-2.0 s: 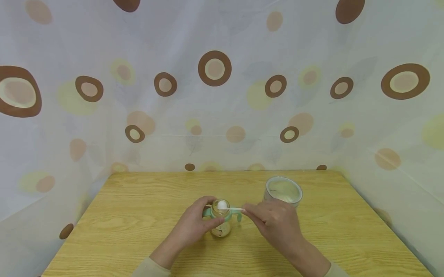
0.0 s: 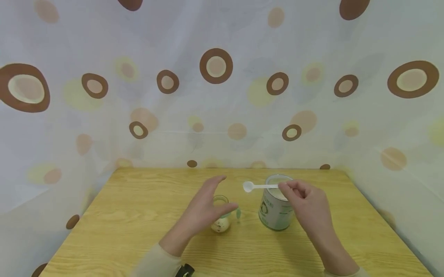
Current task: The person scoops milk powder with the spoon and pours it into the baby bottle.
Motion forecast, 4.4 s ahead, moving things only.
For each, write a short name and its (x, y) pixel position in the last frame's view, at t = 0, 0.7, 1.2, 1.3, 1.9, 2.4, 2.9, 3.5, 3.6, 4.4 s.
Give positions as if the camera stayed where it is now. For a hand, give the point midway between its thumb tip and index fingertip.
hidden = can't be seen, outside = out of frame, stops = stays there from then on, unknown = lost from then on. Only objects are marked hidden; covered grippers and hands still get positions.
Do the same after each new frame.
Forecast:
white plastic measuring spoon: (262, 186) (283, 181) (295, 180) (296, 181) (293, 185) (289, 187) (285, 189) (282, 191) stops
left hand: (237, 188) (264, 184) (277, 184) (279, 184) (281, 184) stops
right hand: (282, 185) (304, 178) (314, 176) (314, 177) (308, 179) (300, 184) (296, 185) (292, 189) (290, 190) (289, 187)

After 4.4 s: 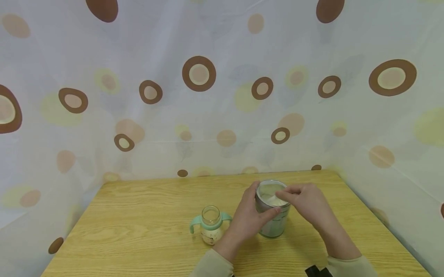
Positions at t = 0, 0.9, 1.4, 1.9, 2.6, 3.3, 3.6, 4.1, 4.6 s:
white plastic measuring spoon: (273, 198) (284, 196) (285, 194) (286, 193) (286, 193) (286, 192) (287, 191) (286, 190) (285, 188)
right hand: (279, 191) (299, 189) (301, 188) stops

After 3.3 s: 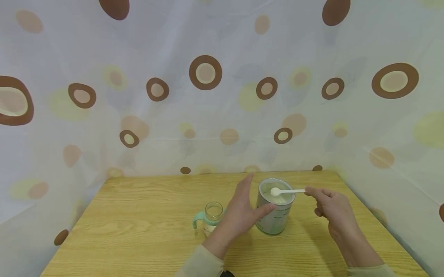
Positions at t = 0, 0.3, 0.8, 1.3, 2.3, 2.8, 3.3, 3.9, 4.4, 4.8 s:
white plastic measuring spoon: (289, 191) (289, 190) (289, 188) (287, 187) (276, 187) (267, 188) (256, 190) (244, 192) (239, 194) (234, 198)
right hand: (305, 190) (306, 188) (308, 188) (306, 187) (296, 188) (288, 189) (278, 189) (265, 190) (260, 191) (254, 194)

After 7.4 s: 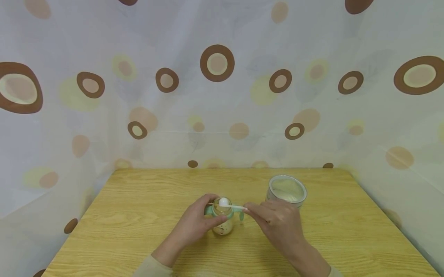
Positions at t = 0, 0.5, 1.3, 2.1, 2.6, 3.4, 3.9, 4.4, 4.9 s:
white plastic measuring spoon: (232, 206) (237, 199) (248, 193) (279, 178) (292, 176) (294, 188) (295, 192) stops
right hand: (249, 207) (255, 198) (268, 190) (299, 175) (313, 172) (307, 178) (304, 184) stops

